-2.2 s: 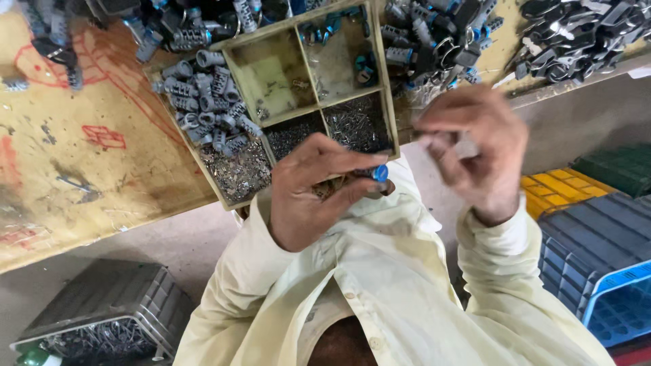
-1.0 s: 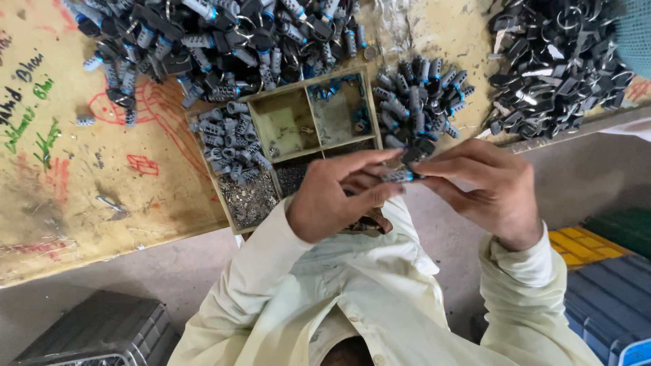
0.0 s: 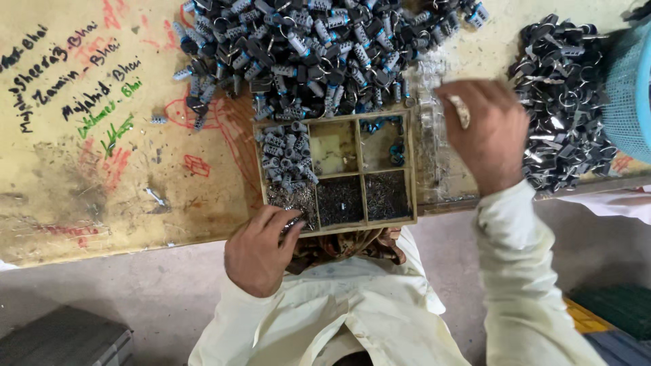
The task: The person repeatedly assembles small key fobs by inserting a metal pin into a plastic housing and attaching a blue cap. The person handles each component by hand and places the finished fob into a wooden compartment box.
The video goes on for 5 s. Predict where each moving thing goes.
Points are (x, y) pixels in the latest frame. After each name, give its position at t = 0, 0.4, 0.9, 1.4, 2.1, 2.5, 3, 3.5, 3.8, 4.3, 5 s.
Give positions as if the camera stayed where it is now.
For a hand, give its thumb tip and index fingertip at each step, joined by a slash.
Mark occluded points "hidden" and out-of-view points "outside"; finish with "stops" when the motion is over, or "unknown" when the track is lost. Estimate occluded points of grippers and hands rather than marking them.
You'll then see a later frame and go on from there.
small metal pin assembly: hidden (286, 228) (281, 227) (289, 236) (314, 233) (346, 227) (342, 240) (347, 228) (352, 226) (369, 220) (356, 216)
left hand: (301, 225)/(297, 214) (302, 224)/(299, 215) (298, 227)/(288, 216) (301, 234)/(298, 225) (306, 237)/(309, 227) (332, 230)/(337, 217) (333, 247)/(335, 238) (345, 238)/(343, 226) (349, 235)/(347, 223) (359, 222)/(370, 222) (347, 221)/(360, 219)
right hand: (438, 83)/(439, 87) (344, 213)/(338, 204) (336, 222)/(331, 211) (330, 229)/(327, 221) (337, 233)/(338, 224) (357, 226)/(355, 227) (354, 238)/(365, 226) (375, 211)/(376, 207) (382, 215)/(380, 205) (376, 225)/(380, 220) (364, 217)/(370, 216)

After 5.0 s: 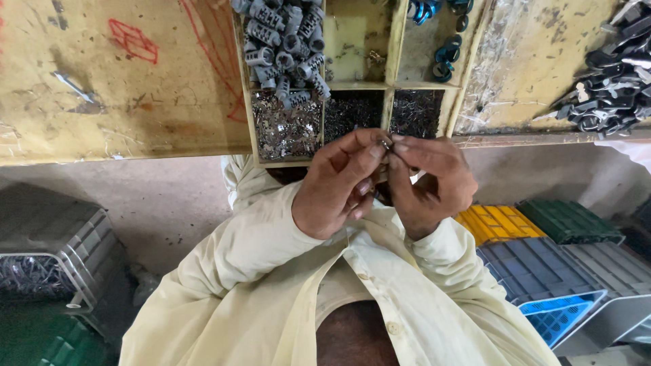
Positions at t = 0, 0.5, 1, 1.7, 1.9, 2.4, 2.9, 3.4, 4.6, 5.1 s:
small metal pin assembly: (387, 145) (303, 175) (274, 190) (282, 156) (321, 170) hidden hidden hidden hidden hidden
grey plastic cylinder housing: hidden hidden hidden (324, 143) (343, 173) (336, 167) (374, 200) (374, 161) (434, 183) (438, 161)
round blue cap: hidden hidden hidden hidden hidden hidden hidden (436, 64) (440, 184) (448, 165)
left hand: (372, 150)/(389, 149) (299, 191)/(291, 175) (270, 200)/(277, 186) (284, 171)/(279, 159) (315, 185)/(306, 174) (335, 184)/(316, 165) (356, 208)/(370, 172) (364, 180)/(373, 146) (422, 203)/(432, 181) (420, 182)/(436, 156)
right hand: (397, 147)/(410, 150) (328, 187)/(314, 182) (285, 188)/(278, 186) (320, 148)/(332, 129) (344, 172)/(351, 155) (355, 161)/(351, 157) (372, 199)/(391, 217) (453, 81)/(465, 75) (436, 198)/(431, 170) (550, 119)/(568, 121)

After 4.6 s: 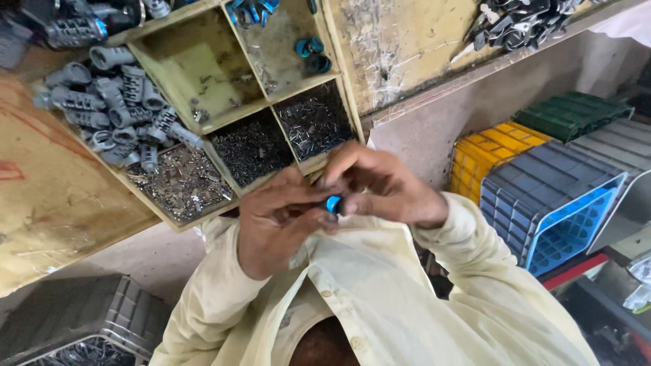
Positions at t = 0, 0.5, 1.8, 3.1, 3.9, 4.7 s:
grey plastic cylinder housing: (328, 205) (319, 185) (292, 196) (364, 63) stops
round blue cap: (334, 204) (330, 186) (304, 192) (377, 60) stops
black-headed keys on ring: hidden (440, 59) (315, 191) (392, 57) stops
small metal pin assembly: hidden hidden hidden (205, 228) (253, 202) (267, 215)
left hand: (336, 220)/(338, 193) (324, 200)/(325, 172) (285, 219)/(285, 191) (197, 235)/(184, 225) (238, 212)/(237, 195) (256, 225)/(256, 208)
right hand: (345, 213)/(329, 186) (450, 67)/(466, 64) (327, 197)/(316, 198) (260, 177)/(253, 174) (279, 197)/(278, 155) (285, 204)/(271, 174)

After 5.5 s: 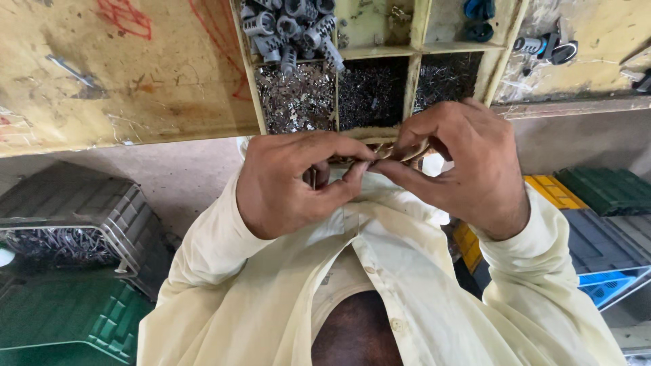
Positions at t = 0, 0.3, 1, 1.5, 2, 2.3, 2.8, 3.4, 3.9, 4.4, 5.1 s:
small metal pin assembly: (370, 164) (381, 167) (387, 140) (436, 141) (419, 128) (377, 150) (287, 155) (349, 163) hidden hidden hidden
grey plastic cylinder housing: hidden hidden hidden hidden hidden hidden hidden (369, 162) (358, 140) (360, 143) (408, 151)
left hand: (363, 176)/(363, 155) (370, 175)/(380, 162) (380, 151)/(381, 139) (420, 141)/(430, 137) (401, 134)/(415, 133) (373, 168)/(374, 150) (280, 163)/(283, 148) (339, 173)/(328, 161) (358, 153)/(341, 135) (356, 162)/(366, 131) (393, 168)/(411, 135)
right hand: (385, 168)/(416, 144) (437, 98)/(455, 92) (436, 104)/(445, 99) (449, 145)/(467, 144) (425, 137)/(442, 143) (396, 152)/(398, 155) (303, 167)/(298, 135) (380, 156)/(383, 139) (381, 141)/(374, 134) (408, 122)/(415, 104) (505, 24)/(514, 6)

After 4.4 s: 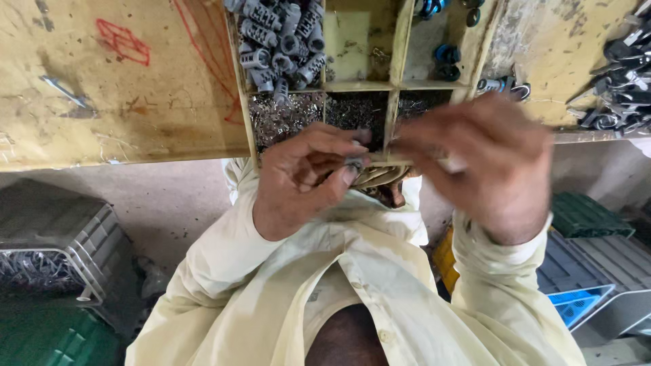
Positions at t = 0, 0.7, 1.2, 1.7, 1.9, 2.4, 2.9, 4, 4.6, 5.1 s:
grey plastic cylinder housing: (490, 84) (490, 84) (490, 84) (490, 84) (490, 84) (490, 84) (436, 161) hidden hidden hidden
round blue cap: (503, 85) (503, 85) (503, 85) (503, 85) (503, 85) (503, 85) (457, 164) hidden hidden hidden
black-headed keys on ring: (518, 89) (518, 89) (518, 89) (518, 89) (518, 89) (518, 89) (477, 171) hidden hidden hidden
grey plastic cylinder housing: (355, 165) (398, 172) (388, 167) (384, 158) (384, 169) (411, 188) (413, 178) hidden hidden hidden
round blue cap: hidden (448, 56) (403, 156) (418, 157) (420, 167) (424, 191) (426, 182) hidden hidden hidden
small metal pin assembly: hidden hidden hidden hidden hidden hidden hidden hidden (288, 157) (319, 196)
left hand: (351, 182)/(361, 154) (385, 188)/(400, 159) (379, 178)/(395, 155) (374, 172)/(385, 138) (376, 180)/(385, 144) (410, 207)/(422, 176) (410, 191)/(426, 168) (298, 152)/(293, 140) (299, 162)/(294, 152) (320, 201)/(321, 179)
right hand: (397, 147)/(404, 132) (476, 67)/(482, 54) (404, 160)/(432, 140) (428, 166)/(435, 153) (405, 171)/(404, 163) (442, 153)/(448, 126) (512, 182)/(529, 173) (360, 140)/(359, 125) (359, 145)/(363, 133) (363, 159)/(360, 145)

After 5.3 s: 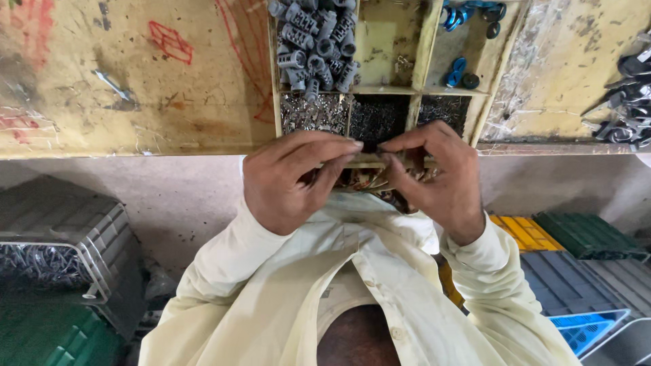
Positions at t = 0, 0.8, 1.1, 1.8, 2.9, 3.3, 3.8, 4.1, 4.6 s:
small metal pin assembly: (356, 150) (396, 164) (396, 168) (408, 164) (381, 171) (312, 161) (366, 170) (366, 167) hidden
grey plastic cylinder housing: hidden hidden hidden hidden (344, 74) (344, 74) (385, 166) (381, 171) (370, 162)
left hand: (346, 161)/(352, 148) (380, 171)/(389, 152) (385, 175)/(390, 161) (396, 176)/(400, 159) (378, 181)/(380, 168) (306, 171)/(310, 159) (349, 176)/(350, 164) (362, 178)/(353, 165) (368, 174)/(351, 158)
right hand: (392, 161)/(394, 144) (405, 170)/(407, 164) (436, 131)/(449, 127) (447, 142)/(455, 135) (390, 179)/(397, 171) (351, 98)/(366, 74) (387, 180)/(411, 152) (391, 166)/(393, 150) (381, 160)/(380, 147)

